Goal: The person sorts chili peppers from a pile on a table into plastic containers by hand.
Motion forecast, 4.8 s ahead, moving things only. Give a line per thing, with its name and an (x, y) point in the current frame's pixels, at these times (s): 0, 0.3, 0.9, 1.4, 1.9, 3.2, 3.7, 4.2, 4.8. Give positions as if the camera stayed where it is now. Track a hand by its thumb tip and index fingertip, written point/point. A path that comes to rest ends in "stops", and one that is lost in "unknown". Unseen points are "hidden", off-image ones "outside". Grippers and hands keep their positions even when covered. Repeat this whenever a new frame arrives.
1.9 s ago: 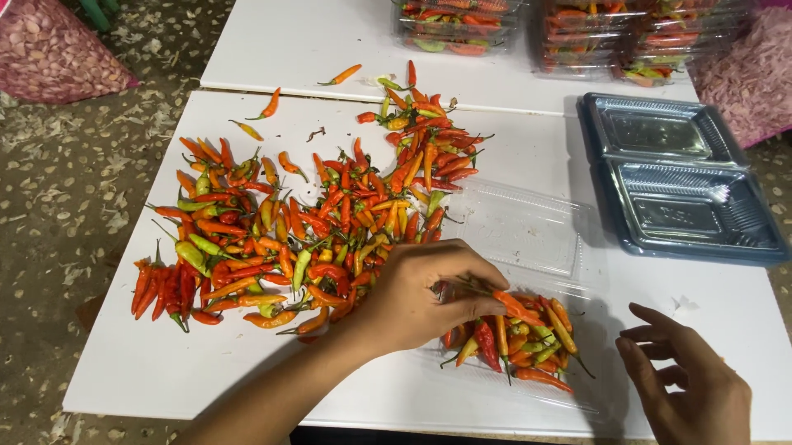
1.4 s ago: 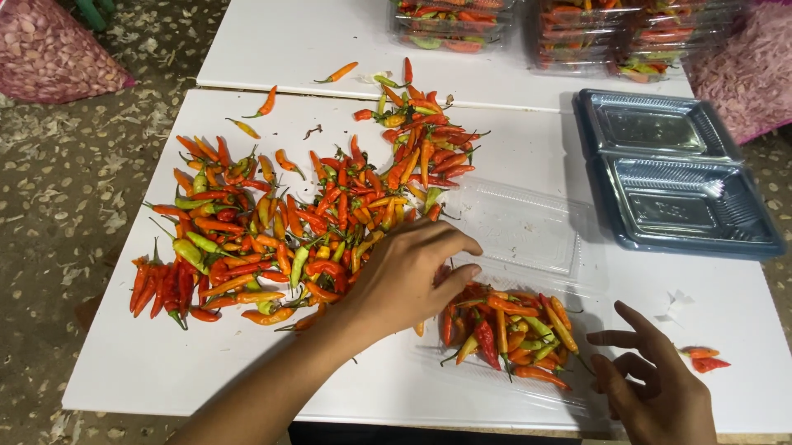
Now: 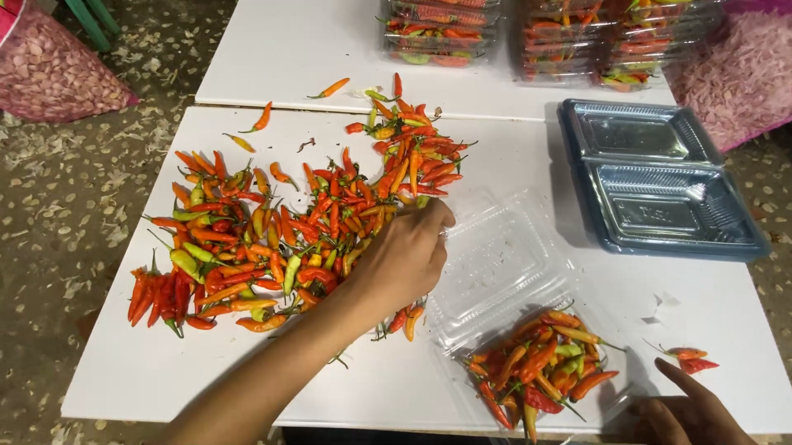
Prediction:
clear clamshell container full of chilies: (514, 321) (491, 302) (531, 344) (526, 344) (522, 301) outside outside outside outside
left hand: (431, 243)/(446, 227) (404, 263)/(415, 219) (470, 431)/(471, 413) (482, 279)/(472, 267) (447, 251)/(451, 228) outside outside outside outside
right hand: (645, 403)/(658, 363) (603, 426)/(629, 362) (639, 417)/(669, 357) (614, 392)/(614, 394) unknown

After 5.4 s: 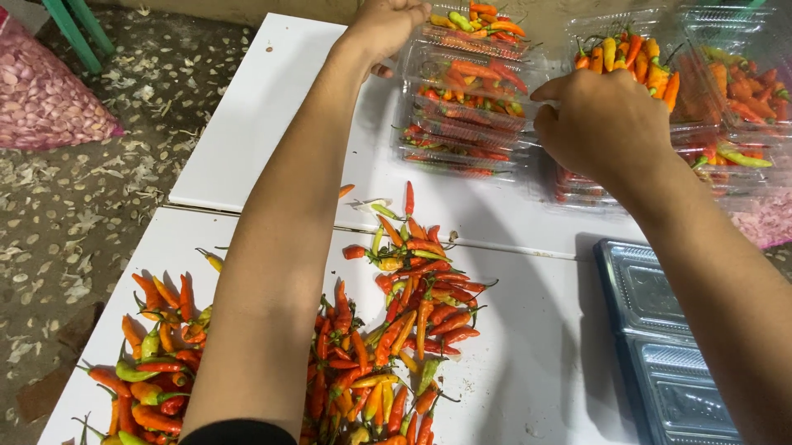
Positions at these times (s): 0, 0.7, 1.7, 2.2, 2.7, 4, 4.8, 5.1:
clear clamshell container full of chilies: (473, 54) (470, 58) (468, 55) (459, 46) (388, 17) (294, 88) (312, 77) (317, 79)
left hand: (424, 10)/(432, 14) (408, 31)/(415, 26) (398, 11)/(407, 7) outside unknown
right hand: (558, 113)/(533, 96) (568, 112)/(547, 117) (555, 106)/(546, 99) (547, 93)/(542, 86) (483, 70)/(479, 56) (378, 259)/(371, 224) (426, 285)/(417, 249) (571, 280)/(568, 261)

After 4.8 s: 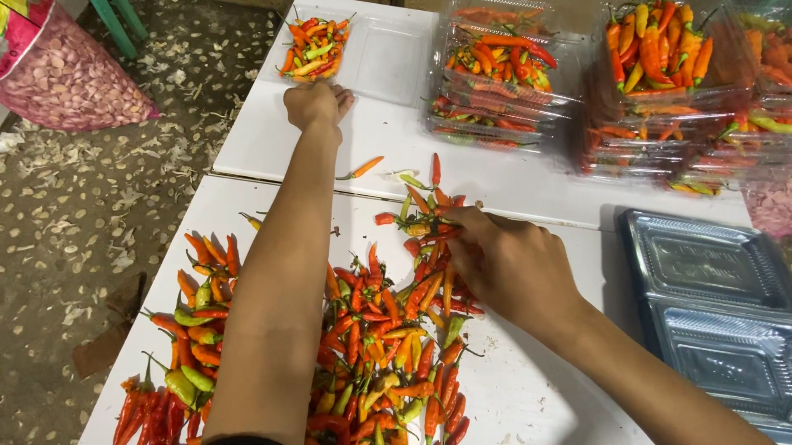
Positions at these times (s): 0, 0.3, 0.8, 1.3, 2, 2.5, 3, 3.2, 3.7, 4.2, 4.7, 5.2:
clear plastic clamshell container: hidden (719, 313) (739, 312) (744, 316) (789, 322) (747, 413) outside outside outside outside stops
long orange chili with green stem: hidden hidden hidden hidden hidden hidden hidden hidden hidden hidden (531, 347) (562, 375)
left hand: (322, 85)/(332, 85) (318, 80)/(323, 108) (621, 239)/(637, 222) (626, 230)/(634, 228) (684, 265)/(680, 253) (681, 284)/(680, 284) (509, 278)/(518, 259) (467, 300)/(445, 266) (430, 293)/(440, 271) (428, 294)/(434, 273) (505, 375)/(527, 352) (510, 396)/(519, 380)
right hand: (458, 246)/(450, 213) (599, 246)/(597, 228) (728, 241)/(725, 212) (733, 235)/(735, 220) outside unknown

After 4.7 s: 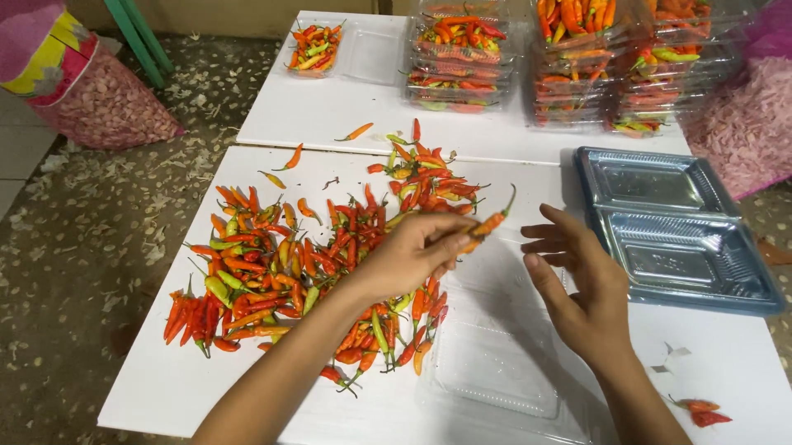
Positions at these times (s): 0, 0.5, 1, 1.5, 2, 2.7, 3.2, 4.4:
clear plastic clamshell container: (495, 331) (495, 331) (495, 331) (495, 331) (495, 331) (495, 331) (507, 288) (506, 284)
long orange chili with green stem: (488, 226) (511, 243) (521, 242) (538, 238) (539, 235) (487, 312) (478, 305) (476, 300)
small yellow-orange chili: hidden hidden (396, 197) (417, 210) (432, 207) (452, 226) (457, 231) (506, 266)
curved red-orange chili: hidden (431, 235) (372, 201) (378, 210) (385, 221) (393, 223) (398, 227) (438, 232)
left hand: (466, 242)/(483, 228) (465, 242)/(472, 232) (392, 206)/(403, 189) (405, 201)/(415, 199) (415, 212)/(430, 200) (432, 223)/(433, 215) (436, 227)/(437, 224) (441, 234)/(460, 216)
right hand: (530, 259)/(543, 209) (549, 247)/(549, 243) (554, 248)/(554, 242) (564, 249)/(567, 240) (574, 248)/(571, 245) (516, 313)/(513, 306) (504, 312)/(496, 297) (526, 275)/(517, 267)

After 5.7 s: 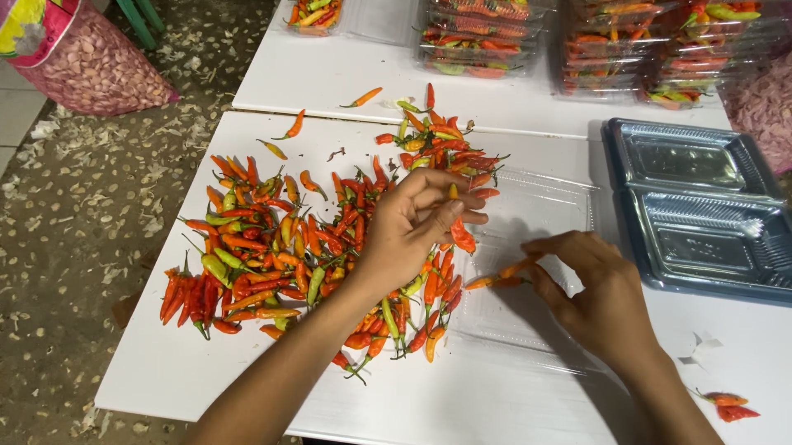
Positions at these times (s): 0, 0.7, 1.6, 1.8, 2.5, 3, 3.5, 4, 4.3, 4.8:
small yellow-orange chili: (516, 268) (530, 304) stops
curved red-orange chili: (460, 229) (527, 245) (501, 274) (503, 285) (511, 300) stops
handful of mixed chilies: hidden hidden hidden hidden hidden (419, 162) (408, 173) (408, 171) (404, 183) (398, 203)
left hand: (461, 205)/(462, 191) (434, 193)/(441, 186) (402, 185)/(412, 164) (431, 210)/(420, 188) (416, 209)/(419, 212) (414, 171)/(430, 157) (411, 153)/(410, 151) (412, 168)/(413, 192) (440, 204)/(411, 216) (416, 208)/(407, 198)
right hand: (530, 269)/(526, 251) (547, 265)/(547, 248) (515, 291)/(518, 273) (514, 294)/(515, 272) (526, 285)/(519, 261) (529, 286)/(522, 263) (526, 282)/(521, 259) (536, 268)/(531, 249) stops

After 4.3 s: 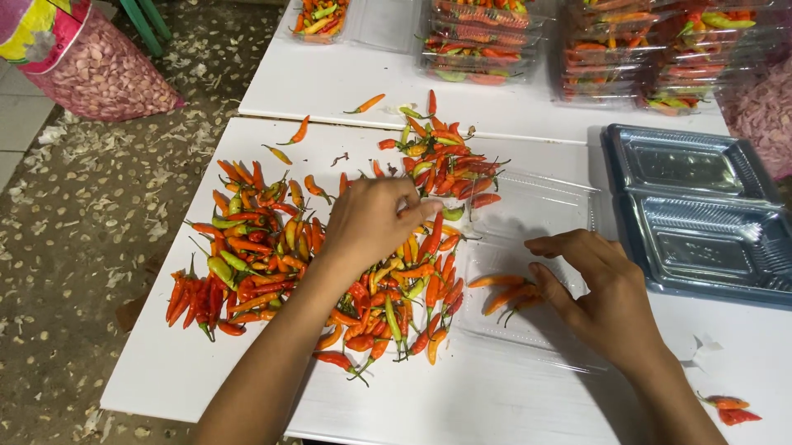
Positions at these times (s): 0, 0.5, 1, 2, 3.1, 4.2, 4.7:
handful of mixed chilies: (404, 184) (398, 203) (408, 211) (429, 227) hidden hidden hidden
slim yellow-orange chili: hidden hidden hidden (530, 250) (505, 282) (505, 282) hidden
slim red chili: hidden (415, 194) (422, 198) (437, 205) (459, 234) (534, 264) (506, 271)
left hand: (439, 204)/(411, 216) (416, 208)/(407, 198) (438, 214)/(433, 211) (457, 232)/(469, 222) (473, 242)/(465, 233) (491, 258)/(463, 254) (490, 302)/(508, 228)
right hand: (534, 270)/(530, 251) (537, 268)/(529, 250) (537, 266)/(530, 249) (558, 250)/(555, 246) (529, 271)/(526, 249) (532, 269)/(527, 258) (504, 311)/(495, 280)

